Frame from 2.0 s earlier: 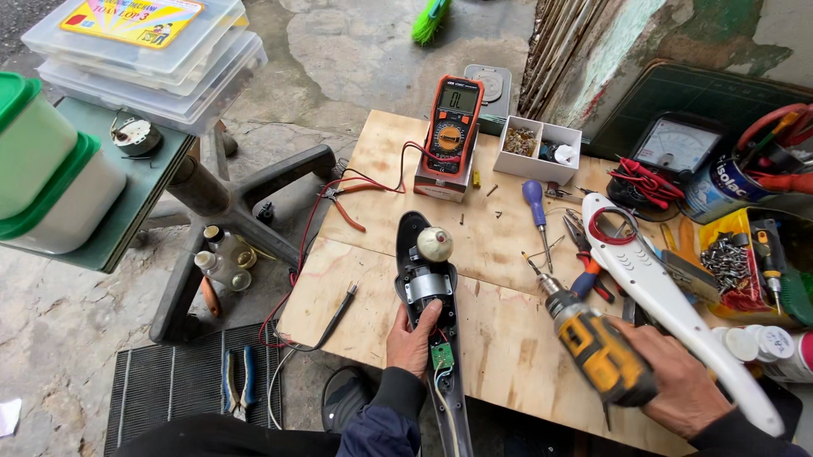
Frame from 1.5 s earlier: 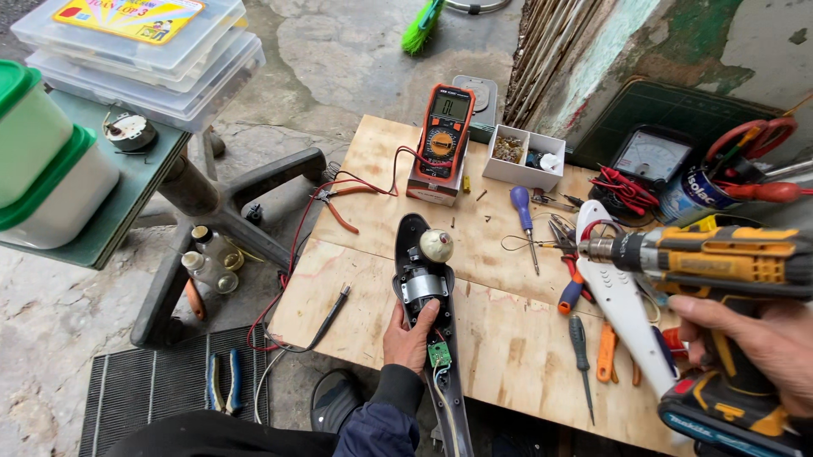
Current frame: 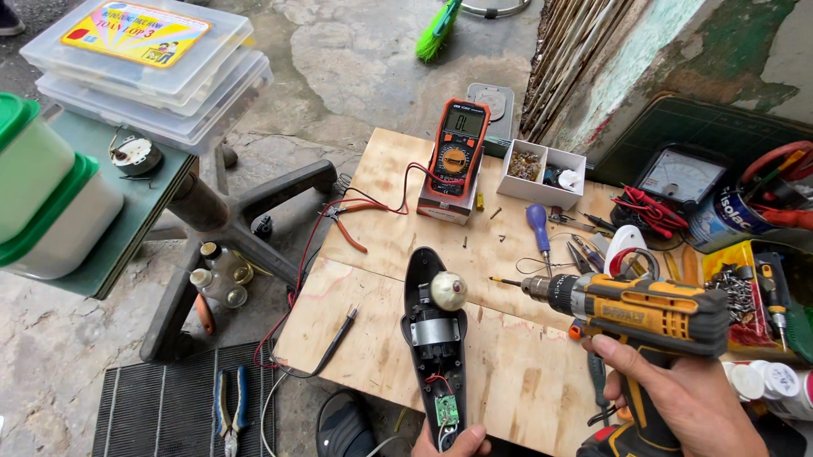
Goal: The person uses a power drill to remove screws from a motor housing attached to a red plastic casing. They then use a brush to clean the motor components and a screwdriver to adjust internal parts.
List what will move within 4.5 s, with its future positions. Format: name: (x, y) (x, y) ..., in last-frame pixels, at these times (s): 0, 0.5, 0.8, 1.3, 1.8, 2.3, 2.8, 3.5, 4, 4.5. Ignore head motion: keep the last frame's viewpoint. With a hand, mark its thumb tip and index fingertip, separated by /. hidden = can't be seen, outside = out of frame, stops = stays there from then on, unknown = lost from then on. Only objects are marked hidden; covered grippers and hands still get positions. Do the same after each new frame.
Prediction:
yellow and black cordless drill: (642, 328) (731, 330) (691, 373) (556, 361) (531, 341) (530, 342) (506, 308) (497, 316) (501, 320) (520, 324)
red plastic casing with black interior: (438, 362) (442, 362) (441, 368) (451, 370) stops
black motor with white ball head: (434, 315) (439, 316) (437, 318) (449, 318) (449, 312) (449, 313) (451, 337) stops
left hand: (480, 425)/(461, 406) (484, 428)/(478, 436) (489, 429)/(477, 443) (492, 433)/(475, 414) (490, 432)/(474, 409) (490, 433)/(468, 402) (491, 431)/(473, 428) (490, 431)/(471, 428) (486, 434)/(469, 416) (487, 435)/(467, 423)
right hand: (591, 338)/(589, 338) (673, 334)/(649, 327) (637, 399)/(621, 391) (522, 403)/(513, 351) (495, 380)/(492, 347) (493, 387)/(485, 338) (516, 365)/(523, 358) (503, 365)/(498, 365) (521, 370)/(516, 378) (529, 384)/(538, 392)

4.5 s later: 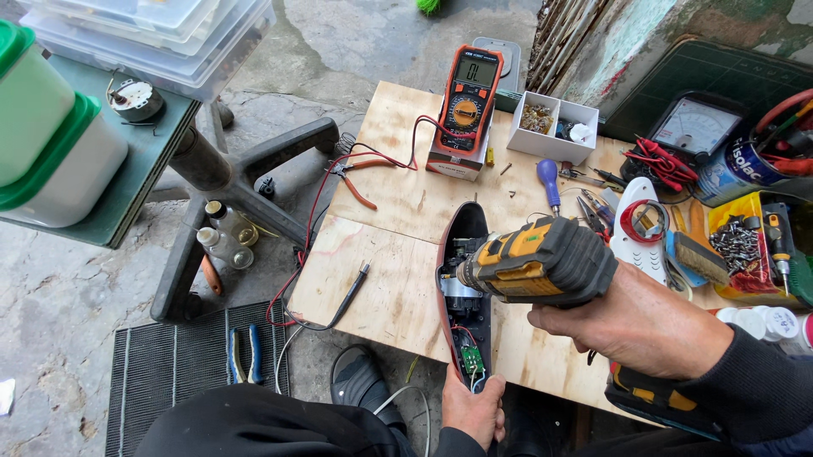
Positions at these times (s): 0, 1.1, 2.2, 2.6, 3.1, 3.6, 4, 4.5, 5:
yellow and black cordless drill: (544, 264) (641, 352) (665, 336) (641, 316) (580, 276) (559, 264) stops
red plastic casing with black interior: (465, 322) (449, 265) (451, 264) (445, 267) (426, 298) (428, 301) stops
black motor with white ball head: (461, 287) (445, 222) (452, 220) (447, 222) (423, 251) stops
curved silver metal clamp: (457, 287) (443, 233) (448, 232) (443, 234) (420, 265) stops
left hand: (499, 378)/(480, 369) (492, 303)/(475, 312) (489, 310)/(463, 316) (479, 322)/(461, 320) (466, 347)/(449, 356) stops
right hand: (553, 320)/(561, 327) (603, 380)/(593, 337) (617, 363)/(594, 344) (602, 345)/(586, 333) (546, 318)/(538, 311) (527, 306)/(525, 301) (527, 308)/(528, 305) stops

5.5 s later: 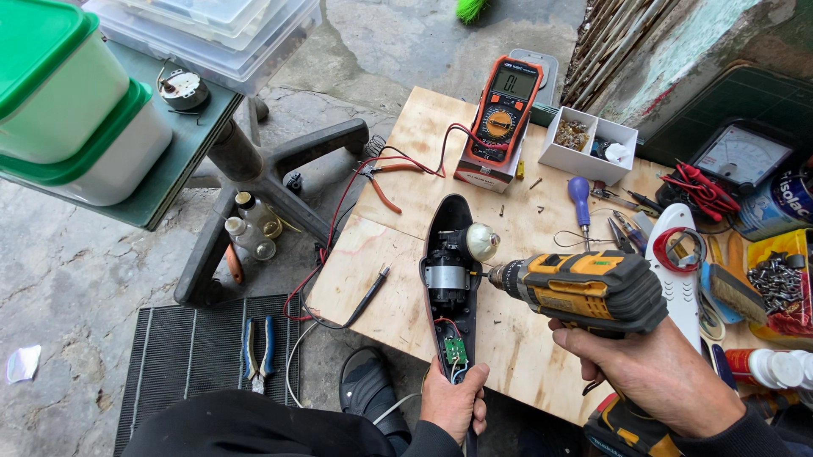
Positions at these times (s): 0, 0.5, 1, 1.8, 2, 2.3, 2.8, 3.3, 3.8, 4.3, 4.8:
yellow and black cordless drill: (591, 292) (568, 269) (571, 268) (577, 280) (579, 285) (620, 326) (670, 384) (657, 372) (634, 313) (589, 260) (588, 257)
red plastic casing with black interior: (450, 312) (450, 313) (451, 312) (451, 312) (451, 312) (451, 309) (454, 270) stops
black motor with white ball head: (450, 263) (451, 263) (452, 263) (452, 263) (451, 262) (451, 259) (450, 225) stops
curved silver metal clamp: (446, 277) (446, 277) (447, 277) (447, 277) (448, 276) (448, 272) (447, 238) stops
left hand: (485, 366)/(466, 367) (483, 369)/(463, 365) (483, 368)/(464, 365) (485, 368)/(464, 366) (483, 367)/(463, 368) (485, 361)/(466, 362) (495, 309)/(484, 314) (506, 312)/(477, 311) (493, 315)/(473, 315) stops
right hand: (558, 334)/(551, 328) (558, 315)/(557, 311) (558, 318)/(542, 300) (557, 327)/(540, 292) (560, 331)/(543, 297) (589, 371)/(573, 338) (629, 416)/(606, 401) (613, 401)/(597, 382) (595, 347)/(573, 336) (557, 302)/(553, 300) (557, 296)/(552, 289)

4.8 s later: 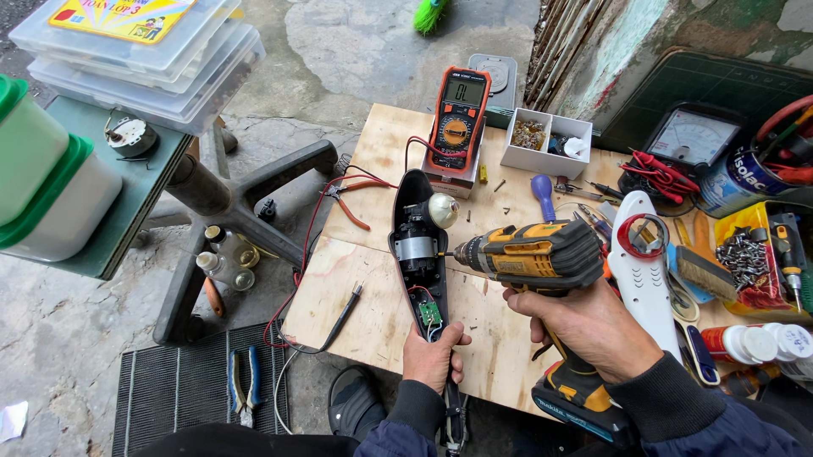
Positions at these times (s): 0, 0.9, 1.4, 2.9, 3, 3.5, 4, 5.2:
yellow and black cordless drill: (537, 258) (517, 259) (532, 242) (627, 248) (623, 252) (566, 243) (547, 221) (551, 214)
black motor with white ball head: (418, 235) (416, 235) (423, 239) (420, 237) (420, 237) (419, 236) (419, 235) (422, 268)
right hand: (511, 300)/(507, 293) (510, 301)/(502, 290) (522, 292)/(524, 290) (525, 294)/(527, 293) (525, 293)/(524, 288) (493, 298)/(492, 293) (486, 294)/(491, 291) (477, 279)/(487, 275)

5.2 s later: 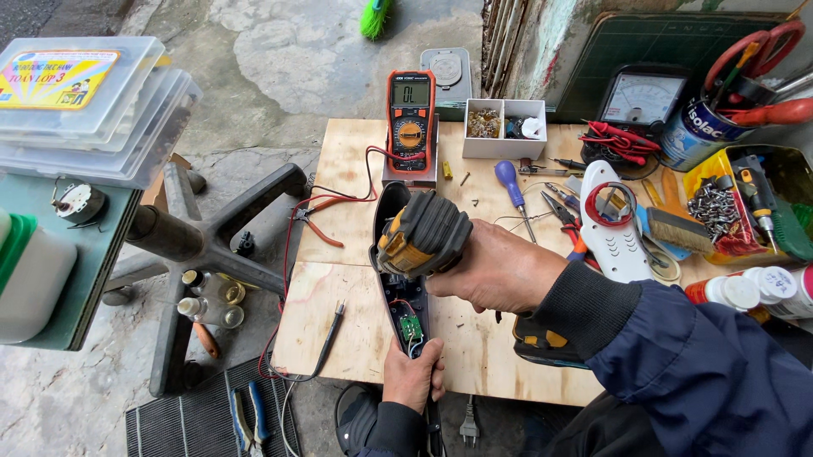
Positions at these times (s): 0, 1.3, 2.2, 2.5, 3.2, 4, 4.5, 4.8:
yellow and black cordless drill: (426, 237) (434, 232) (536, 344) (547, 331) stops
red plastic casing with black interior: (401, 292) (402, 292) (399, 293) (400, 298) (406, 310) (405, 311) (406, 323) (415, 348)
black motor with white ball head: (396, 278) (396, 273) (394, 246) (392, 250) (399, 258) (400, 265) (397, 279) (405, 302)
curved silver metal clamp: hidden (385, 262) (398, 256) (399, 260) (403, 271) (418, 265) (478, 294) hidden
left hand: (439, 339)/(423, 344) (441, 339)/(425, 342) (441, 336)/(424, 341) (441, 343)/(429, 347) (448, 359)/(432, 359) (446, 361)/(429, 362) (451, 370)/(439, 379) (462, 399)/(447, 404)
right hand: (435, 286)/(445, 279) (436, 284)/(426, 268) (583, 320)/(532, 285) (587, 324)/(550, 290) (416, 279)/(416, 269) (431, 279)/(435, 272) (475, 303)/(482, 271) (411, 300)/(414, 247)

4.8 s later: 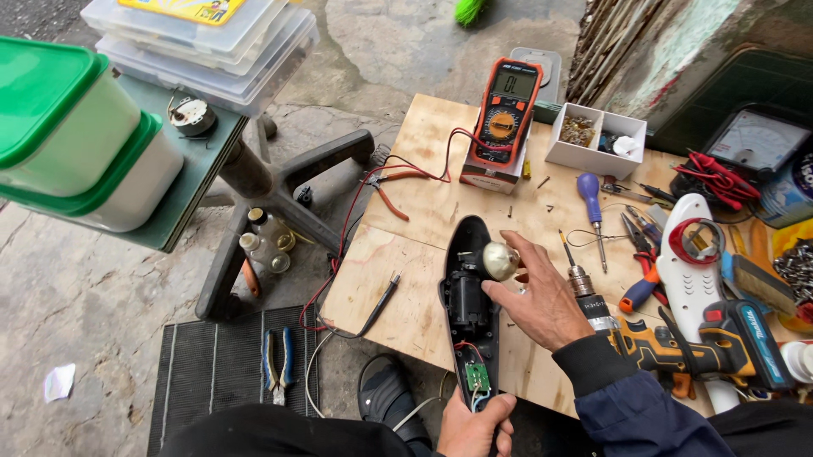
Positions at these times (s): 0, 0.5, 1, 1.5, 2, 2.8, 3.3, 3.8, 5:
red plastic casing with black interior: (471, 334) (477, 343) (478, 346) (474, 339) (469, 323) (456, 289) (479, 258) (507, 252) (517, 280)
black motor with white ball head: (470, 287) (476, 295) (478, 296) (483, 287) (576, 305) (556, 355) (551, 368) (554, 361) (501, 398)
left hand: (512, 396)/(493, 396) (514, 402)/(498, 392) (516, 404)/(498, 389) (516, 401)/(495, 397) (510, 391)/(490, 393) (472, 359)/(446, 346) (473, 324)/(446, 307) (463, 303)/(457, 263) (523, 404)/(494, 364)
right hand: (488, 286)/(500, 235) (492, 289)/(495, 246) (499, 297)/(504, 255) (499, 297)/(514, 261) (585, 321)/(647, 302) (570, 370)/(620, 369) (551, 400)/(583, 405) (558, 400)/(573, 395) (501, 428)/(518, 385)

